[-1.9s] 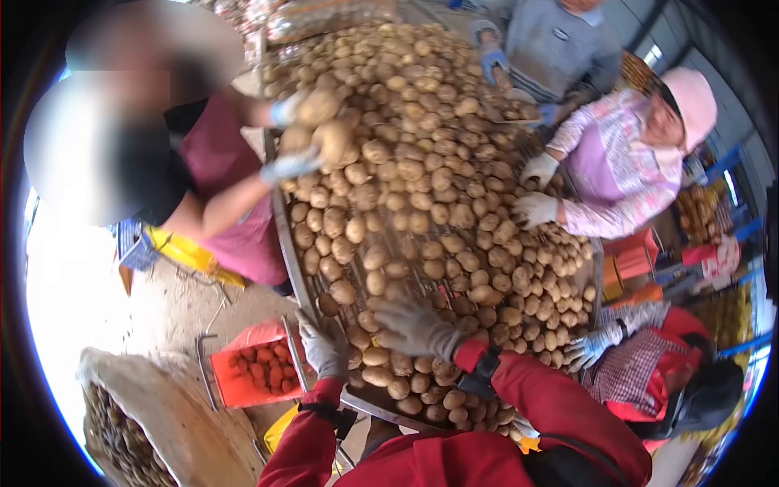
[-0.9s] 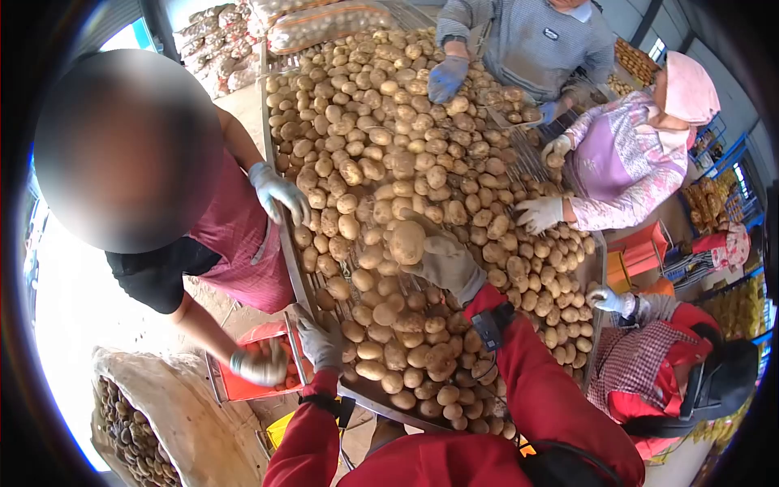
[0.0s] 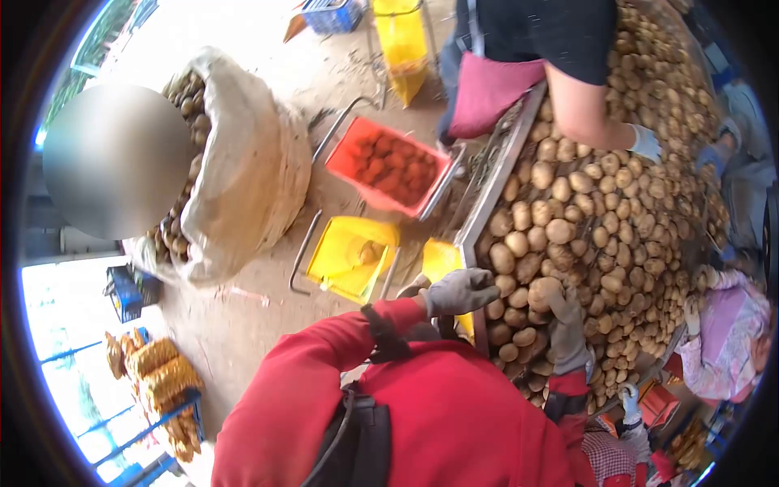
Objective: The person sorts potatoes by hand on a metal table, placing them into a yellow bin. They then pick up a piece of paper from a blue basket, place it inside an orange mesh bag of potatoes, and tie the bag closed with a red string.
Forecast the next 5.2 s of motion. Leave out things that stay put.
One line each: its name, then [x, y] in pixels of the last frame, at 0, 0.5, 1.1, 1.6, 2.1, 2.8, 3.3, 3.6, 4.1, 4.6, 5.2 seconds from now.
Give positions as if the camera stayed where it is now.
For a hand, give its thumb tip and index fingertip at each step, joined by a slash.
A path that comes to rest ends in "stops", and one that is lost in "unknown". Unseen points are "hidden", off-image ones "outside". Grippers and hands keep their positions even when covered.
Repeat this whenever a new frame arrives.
large round potato: [544, 293] [344, 256] hidden hidden hidden hidden hidden hidden hidden hidden hidden
left hand: [494, 297]/[486, 294] [345, 249]/[328, 225] [639, 301]/[647, 283] [599, 381]/[614, 372] [663, 291]/[666, 281] [590, 343]/[612, 329] [514, 279]/[533, 258] [512, 277]/[529, 255] [519, 223]/[522, 196] [515, 225]/[521, 200] [510, 226]/[515, 201]
right hand: [551, 292]/[546, 276] [491, 301]/[496, 275] [518, 399]/[537, 386] [529, 392]/[535, 384] [519, 391]/[533, 381] [528, 394]/[538, 387] [521, 387]/[535, 374] [594, 348]/[603, 341] [629, 313]/[638, 300] [624, 287]/[625, 292] [625, 222]/[627, 218]

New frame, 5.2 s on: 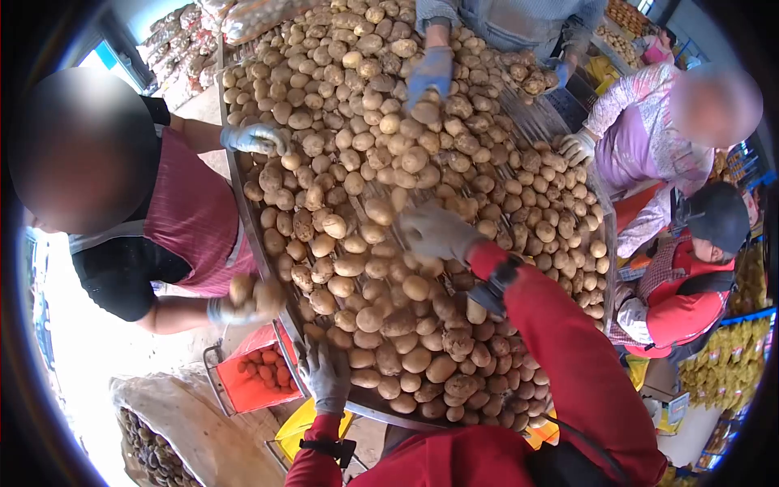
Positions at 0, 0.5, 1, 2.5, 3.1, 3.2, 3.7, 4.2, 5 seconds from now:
left hand: [340, 356]/[322, 339] [340, 355]/[322, 338] [341, 355]/[320, 337] [360, 436]/[382, 415] unknown
right hand: [406, 241]/[407, 231] [387, 189]/[395, 175] [387, 242]/[375, 212] [381, 439]/[369, 422] unknown

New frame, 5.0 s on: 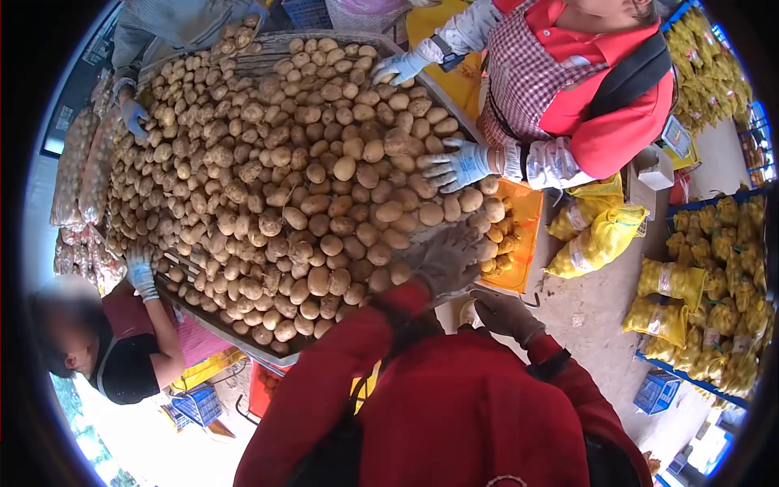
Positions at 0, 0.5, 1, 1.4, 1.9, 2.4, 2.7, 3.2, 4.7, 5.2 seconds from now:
large oval potato: hidden hidden hidden hidden hidden [328, 272] [328, 272] [328, 272] [327, 279] [341, 311]
left hand: [477, 262]/[481, 238] [410, 221]/[405, 201] [342, 149]/[332, 146] [388, 223]/[385, 196] [336, 289]/[323, 259] [426, 295]/[423, 272] [469, 291]/[475, 268] [399, 297]/[389, 274] [311, 285]/[305, 263] [350, 318]/[331, 277]
right hand: [479, 306]/[474, 294] [476, 298]/[471, 287] [483, 284]/[479, 278] [481, 284]/[479, 275] [485, 300]/[474, 291] [480, 303]/[473, 295] [503, 311]/[500, 302] [507, 305]/[503, 297] [493, 307]/[488, 298] [475, 306]/[463, 283]

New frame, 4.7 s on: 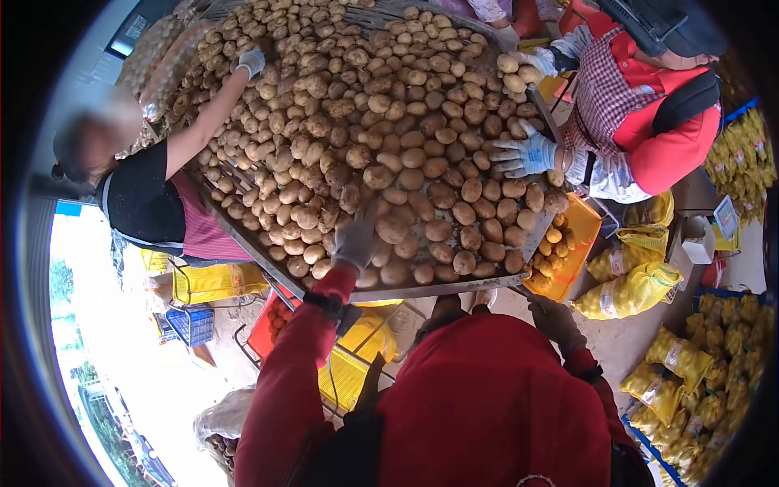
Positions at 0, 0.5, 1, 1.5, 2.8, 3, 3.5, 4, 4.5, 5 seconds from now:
large oval potato: [392, 228] [422, 247] [477, 301] [405, 345] [364, 330] [356, 337] [380, 341] [347, 389] hidden hidden
left hand: [370, 232]/[371, 209] [421, 262]/[412, 218] [461, 314]/[438, 267] [380, 306]/[378, 293] [366, 322]/[361, 316] [346, 327]/[353, 317] [372, 329]/[370, 318] [353, 382]/[351, 362] [333, 350]/[312, 336] [472, 262]/[476, 235]
right hand: [534, 308]/[531, 298] [529, 294]/[523, 270] [484, 322]/[475, 277] [409, 367]/[398, 318] [366, 306]/[363, 311] [369, 327]/[354, 304] [390, 355]/[363, 321] [354, 363]/[346, 346] [442, 331]/[435, 312] [495, 283]/[487, 273]

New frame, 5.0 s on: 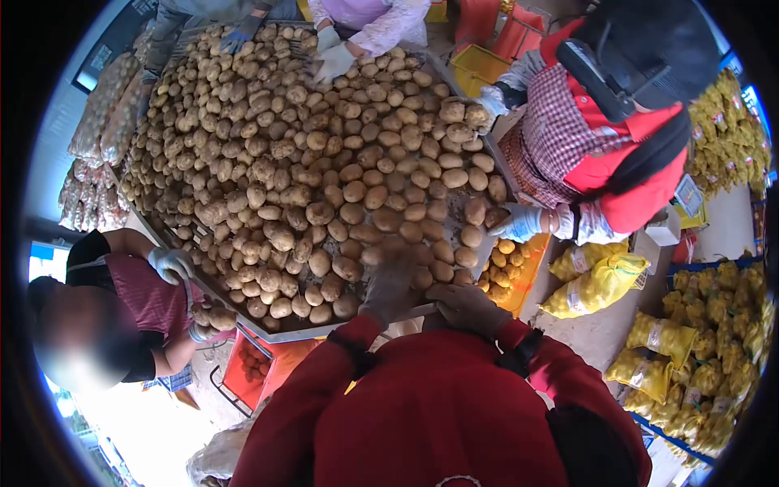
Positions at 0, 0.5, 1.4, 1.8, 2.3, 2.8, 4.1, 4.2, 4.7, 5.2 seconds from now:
small brown potato: hidden hidden [298, 401] outside hidden hidden hidden hidden hidden hidden
large blemished potato: hidden hidden hidden hidden hidden hidden [499, 223] [498, 224] [317, 255] [243, 370]
left hand: [418, 288]/[418, 262] [332, 272]/[333, 253] [275, 398]/[296, 384] outside [311, 312]/[302, 292] [419, 263]/[421, 231] [345, 291]/[343, 270] [337, 287]/[335, 270] [301, 271]/[311, 249] [241, 390]/[244, 368]
right hand: [441, 307]/[434, 298] [435, 254]/[440, 247] [293, 336]/[293, 326] [290, 336]/[290, 327] [366, 334]/[340, 333] [467, 271]/[462, 262] [502, 234]/[507, 233] [498, 225]/[505, 230] [322, 248]/[323, 244] [232, 358]/[238, 355]

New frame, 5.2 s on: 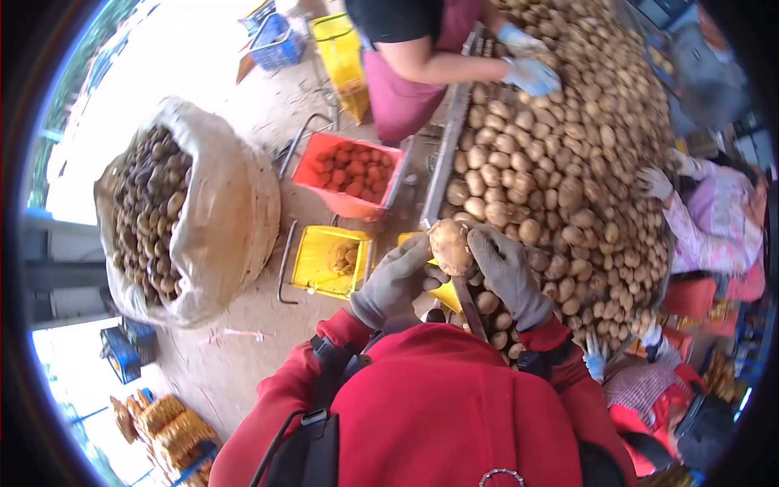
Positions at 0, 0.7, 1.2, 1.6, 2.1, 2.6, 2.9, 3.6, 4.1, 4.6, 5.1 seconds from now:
brown potato: hidden hidden hidden hidden hidden hidden [564, 321] [372, 254] hidden hidden hidden
left hand: [425, 248]/[445, 239] [226, 209]/[241, 192] [527, 270]/[540, 258] [534, 339]/[553, 316] [487, 293]/[509, 270] [531, 340]/[543, 331] [515, 286]/[521, 280] [377, 268]/[375, 240] [319, 247]/[310, 231] [564, 232]/[573, 217] [572, 254]/[586, 232]
right hand: [473, 237]/[462, 231] [457, 257]/[455, 243] [503, 349]/[508, 336] [535, 388]/[550, 382] [511, 350]/[515, 340] [548, 316]/[555, 315] [566, 319]/[555, 313] [515, 261]/[506, 249] [497, 296]/[501, 274] [512, 361]/[516, 354] [581, 347]/[590, 337]

